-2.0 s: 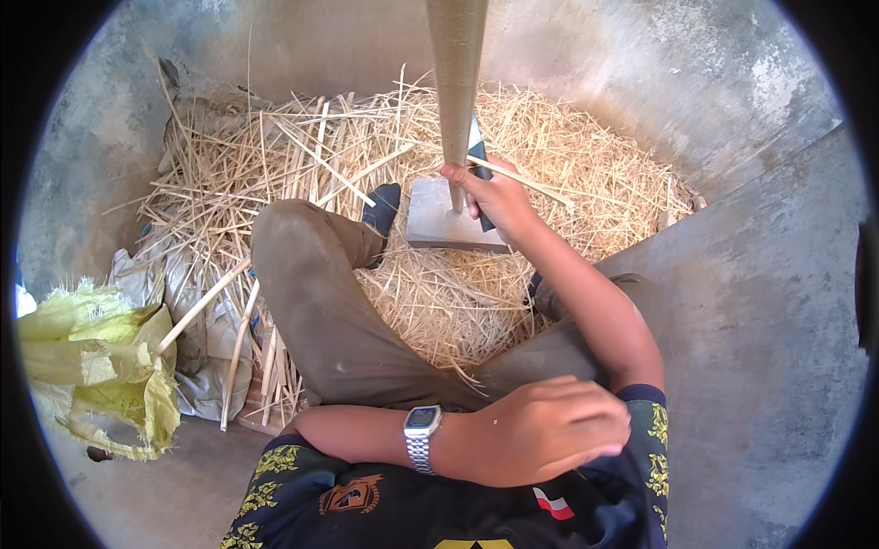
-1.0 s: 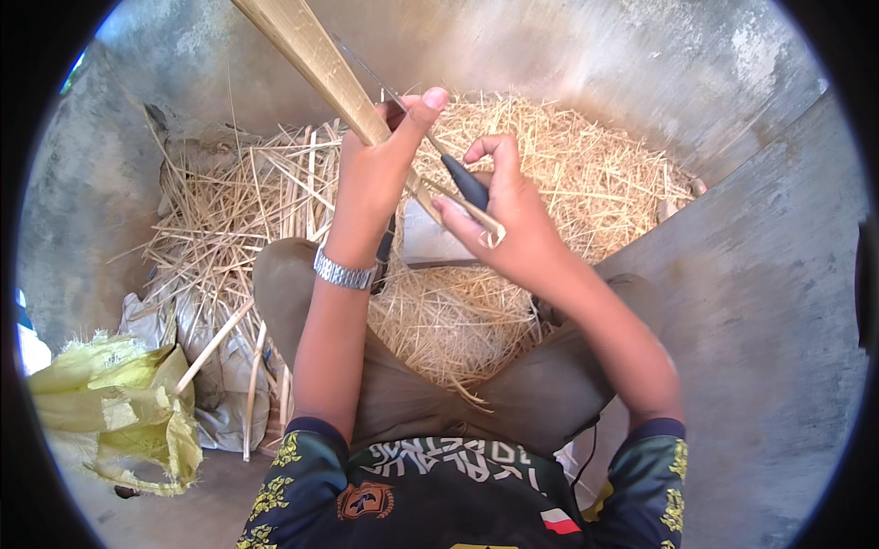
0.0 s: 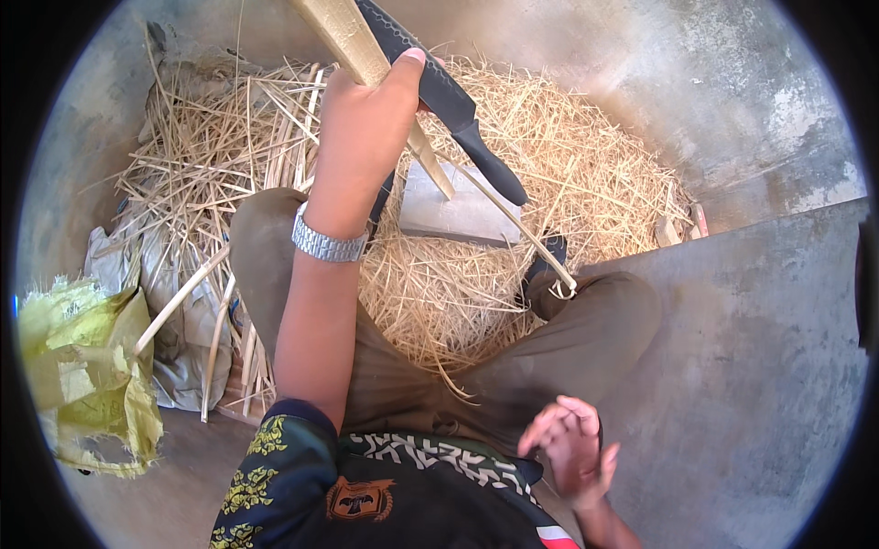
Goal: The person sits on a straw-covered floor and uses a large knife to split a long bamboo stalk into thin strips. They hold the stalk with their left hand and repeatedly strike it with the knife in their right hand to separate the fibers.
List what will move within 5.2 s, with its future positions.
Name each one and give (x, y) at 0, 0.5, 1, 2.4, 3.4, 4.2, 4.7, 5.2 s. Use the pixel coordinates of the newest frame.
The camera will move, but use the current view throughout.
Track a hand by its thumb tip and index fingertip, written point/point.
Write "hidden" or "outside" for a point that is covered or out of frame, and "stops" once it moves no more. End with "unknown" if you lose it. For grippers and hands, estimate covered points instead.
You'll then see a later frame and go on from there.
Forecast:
long split bamboo stalk: (378, 75) (365, 44) (343, 15) (132, 262) (485, 22) (476, 35) (432, 17) outside
large black knife: (446, 99) (457, 103) (461, 107) (177, 240) (505, 193) (466, 200) (527, 180) (460, 198)
thin bamboo strip: (511, 220) (516, 219) (514, 225) (636, 43) hidden hidden hidden hidden
left hand: (419, 56)/(430, 73) (434, 66)/(437, 85) (445, 81)/(445, 94) (99, 187)/(137, 161) outside/(514, 35) (482, 27)/(491, 74) (438, 21)/(465, 67) outside
right hand: (621, 444)/(564, 409) (700, 467)/(716, 411) unknown

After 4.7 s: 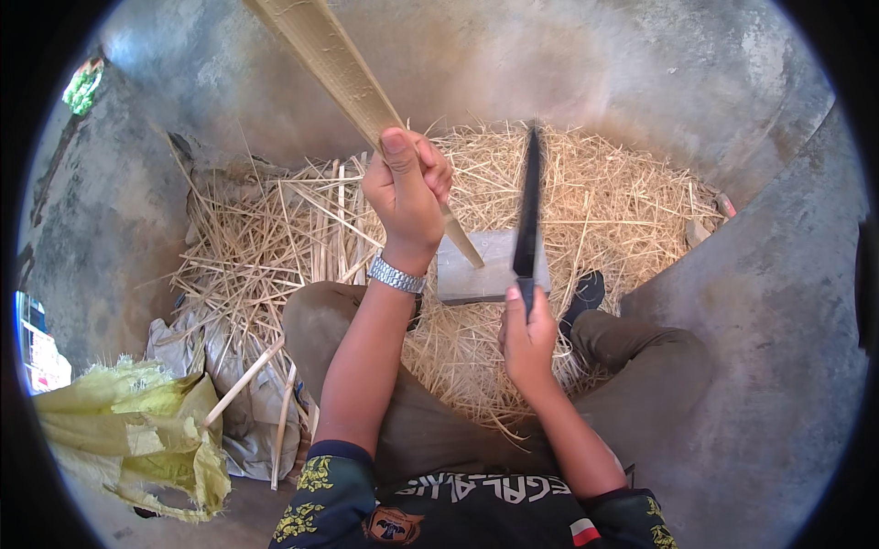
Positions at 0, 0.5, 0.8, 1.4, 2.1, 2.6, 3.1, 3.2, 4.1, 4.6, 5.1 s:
long split bamboo stalk: (385, 130) (369, 109) (366, 119) (343, 142) (466, 80) (428, 76) (397, 70) (387, 66) (379, 80) (385, 84) (370, 96)
large black knife: (527, 233) (474, 265) (517, 269) (568, 248) (526, 235) (496, 255) (490, 249) (488, 243) (545, 229) (504, 245) (492, 257)
left hand: (386, 135)/(427, 160) (337, 110)/(391, 109) (339, 120)/(404, 129) (284, 131)/(367, 128) (472, 86)/(500, 110) (434, 88)/(469, 108) (408, 75)/(441, 93) (393, 74)/(430, 91) (383, 70)/(413, 84) (377, 64)/(407, 80) (357, 64)/(394, 85)
right hand: (511, 296)/(509, 308) (482, 319)/(486, 327) (487, 324)/(486, 329) (522, 306)/(511, 317) (519, 291)/(518, 304) (495, 310)/(494, 327) (496, 305)/(492, 326) (509, 298)/(502, 319) (534, 304)/(518, 317) (501, 295)/(498, 313) (494, 314)/(492, 322)

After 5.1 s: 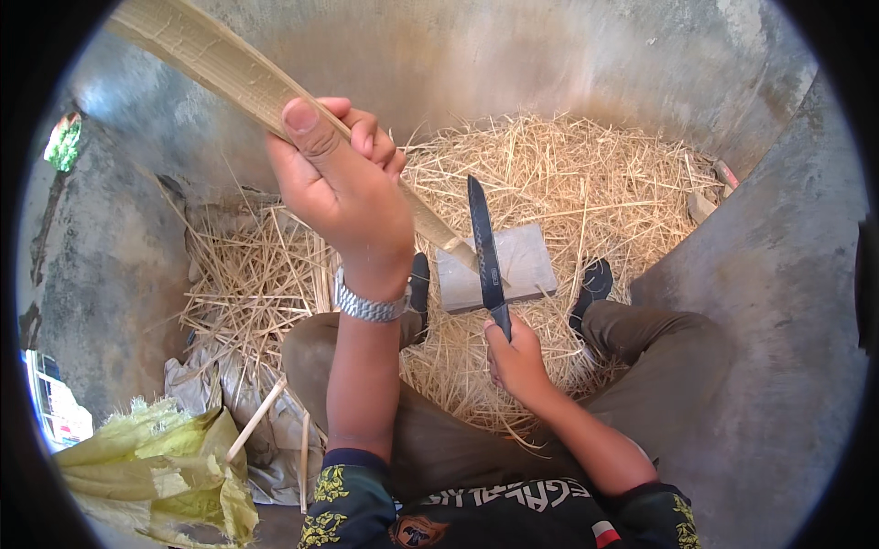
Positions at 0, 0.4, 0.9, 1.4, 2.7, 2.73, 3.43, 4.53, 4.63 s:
long split bamboo stalk: (313, 130) (326, 116) (305, 121) (396, 128) (299, 116) (295, 116) (288, 114) (321, 187) (315, 195)
large black knife: (488, 264) (496, 249) (492, 266) (500, 308) (482, 243) (493, 232) (469, 257) (484, 270) (485, 270)
left hand: (287, 102)/(340, 111) (307, 104)/(367, 109) (269, 122)/(355, 124) (418, 133)/(445, 137) (313, 103)/(351, 110) (306, 104)/(345, 111) (298, 103)/(327, 109) (311, 166)/(353, 168) (285, 177)/(336, 172)
right hand: (497, 323)/(497, 331) (503, 310)/(506, 319) (495, 326)/(499, 338) (506, 314)/(509, 328) (500, 300)/(507, 316) (504, 294)/(511, 311) (485, 284)/(499, 303) (489, 292)/(495, 309) (489, 291)/(497, 308)

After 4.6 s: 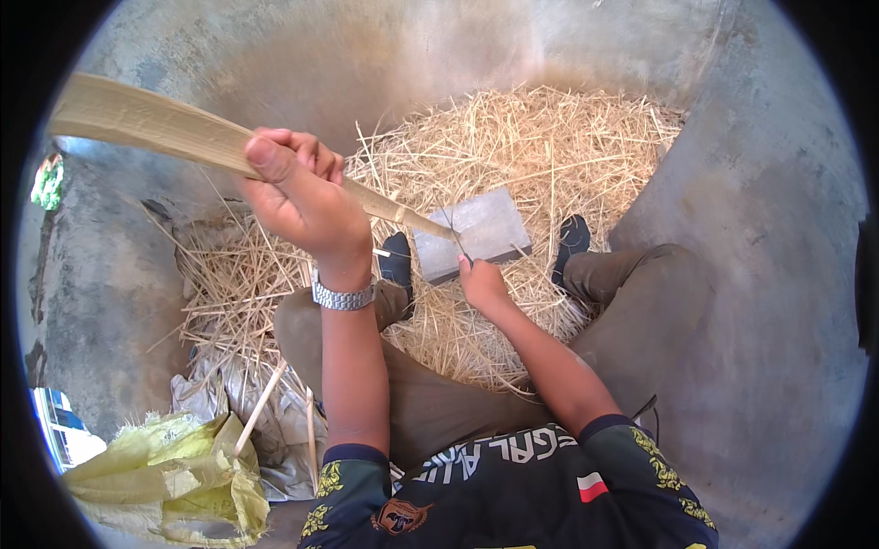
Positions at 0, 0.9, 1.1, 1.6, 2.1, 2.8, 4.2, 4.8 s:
long split bamboo stalk: (275, 158) (262, 172) (255, 167) (285, 120) (277, 130) (240, 144) (230, 166) (253, 150)
large black knife: (457, 237) (471, 246) (461, 174) (487, 161) (516, 172) (437, 189) (429, 204) (516, 183)
left hand: (250, 144)/(290, 141) (206, 169)/(269, 150) (190, 172)/(263, 151) (231, 117)/(312, 120) (219, 124)/(292, 118) (227, 144)/(281, 139) (209, 177)/(282, 158) (214, 170)/(297, 154)
right hand: (463, 256)/(474, 274) (479, 266)/(485, 283) (460, 213)/(460, 230) (483, 215)/(474, 245) (467, 242)/(457, 261) (446, 241)/(448, 259) (444, 251)/(447, 274) (491, 237)/(476, 271)

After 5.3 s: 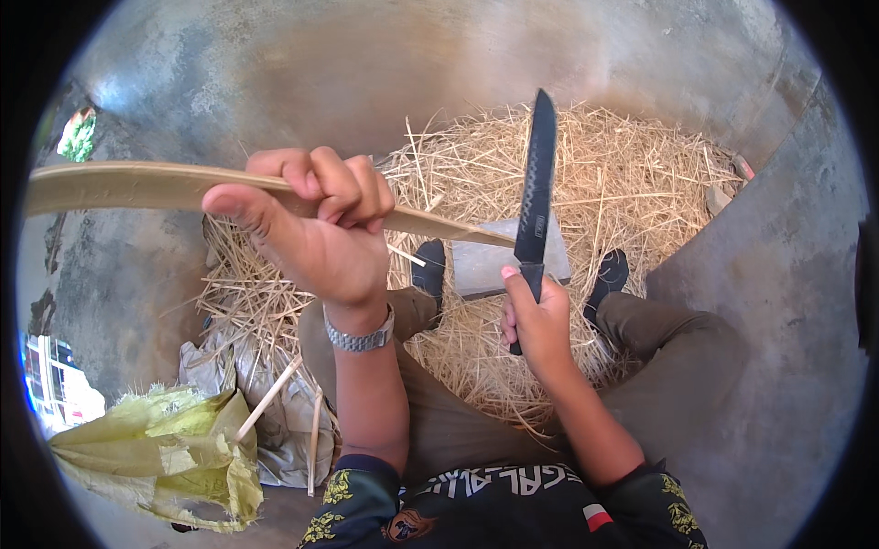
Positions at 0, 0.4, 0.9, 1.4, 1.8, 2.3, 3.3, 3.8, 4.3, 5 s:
long split bamboo stalk: (288, 192) (313, 175) (308, 147) (359, 99) (480, 129) (396, 160) (360, 169) (355, 174) (361, 190) (360, 169)
large black knife: (536, 213) (495, 235) (498, 225) (492, 207) (574, 168) (653, 235) (496, 249) (492, 263) (630, 232) (502, 235)
left hand: (201, 214)/(306, 186) (227, 178)/(325, 157) (272, 155)/(376, 147) (304, 62)/(386, 91) (445, 34)/(488, 83) (315, 84)/(397, 101) (288, 130)/(387, 129) (253, 148)/(365, 145) (231, 137)/(351, 127) (250, 134)/(373, 133)
right hand: (508, 268)/(513, 301) (497, 287)/(503, 311) (493, 277)/(505, 291) (493, 257)/(502, 268) (541, 245)/(535, 271) (574, 270)/(564, 295) (498, 291)/(505, 312) (488, 304)/(502, 321) (563, 278)/(556, 307) (494, 293)/(499, 306)

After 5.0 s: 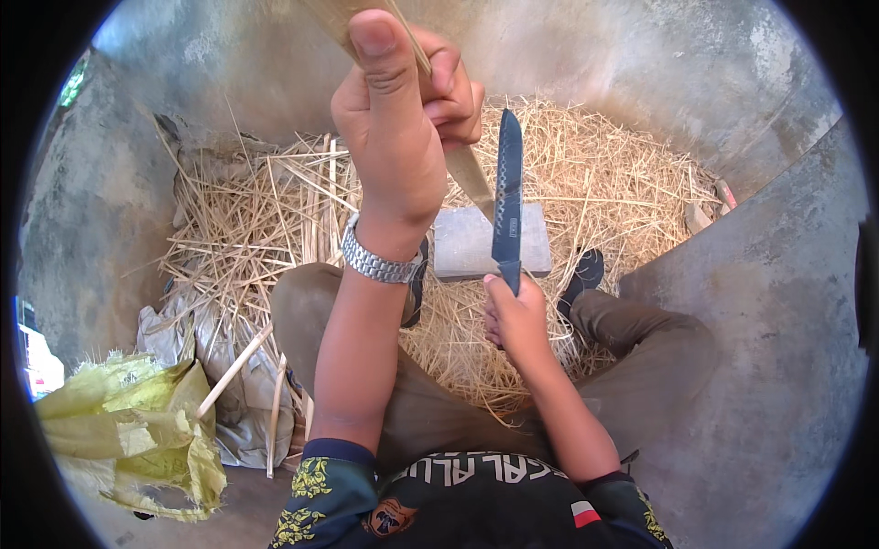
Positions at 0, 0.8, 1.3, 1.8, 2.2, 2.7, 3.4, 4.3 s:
long split bamboo stalk: (433, 110) (437, 94) (425, 94) (398, 108) (400, 99) (390, 80) (408, 68) (375, 92)
large black knife: (507, 217) (569, 257) (580, 258) (718, 216) (570, 190) (557, 195) (575, 246) (618, 153)
left hand: (330, 32)/(441, 80) (376, 38)/(467, 87) (366, 33)/(452, 83) (327, 48)/(430, 88) (316, 53)/(425, 94) (344, 55)/(424, 100) (363, 32)/(445, 101) (307, 51)/(402, 97)
right hand: (492, 274)/(494, 287) (526, 269)/(519, 293) (535, 268)/(527, 289) (657, 233)/(628, 274) (544, 252)/(545, 281) (538, 248)/(539, 266) (524, 263)/(525, 288) (565, 213)/(567, 248)

